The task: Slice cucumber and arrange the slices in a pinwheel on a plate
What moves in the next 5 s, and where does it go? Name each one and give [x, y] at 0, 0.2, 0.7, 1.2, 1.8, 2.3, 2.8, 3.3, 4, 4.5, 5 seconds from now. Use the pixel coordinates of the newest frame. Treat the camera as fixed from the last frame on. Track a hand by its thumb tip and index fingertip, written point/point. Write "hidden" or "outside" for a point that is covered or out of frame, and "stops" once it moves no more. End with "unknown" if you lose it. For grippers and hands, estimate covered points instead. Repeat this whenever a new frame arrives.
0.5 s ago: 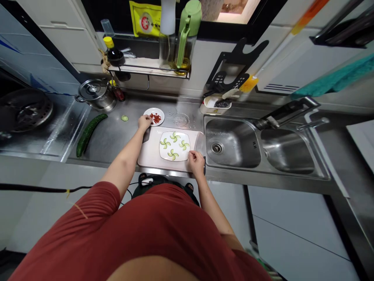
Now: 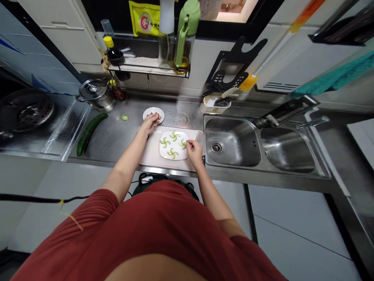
small red chili piece: [159, 118] [164, 118] [172, 127] [174, 129] [174, 134] [175, 137] stops
left hand: [160, 115]/[159, 116] [166, 118]/[166, 119] [173, 129]/[171, 129] [174, 131]/[172, 131] [169, 133]/[170, 132] [173, 135]/[173, 134] [174, 134]/[173, 135] [174, 135]/[173, 135] [174, 135]/[173, 135] [173, 134]/[173, 134] [170, 134]/[171, 133]
right hand: [188, 144]/[186, 143] [185, 131]/[182, 130] [174, 128]/[173, 128] [174, 130]/[174, 130] [179, 134]/[178, 134] [177, 135]/[177, 137] [177, 135]/[177, 137] [178, 135]/[178, 135] [177, 136]/[177, 136] [182, 134]/[181, 135] [181, 136]/[179, 137]

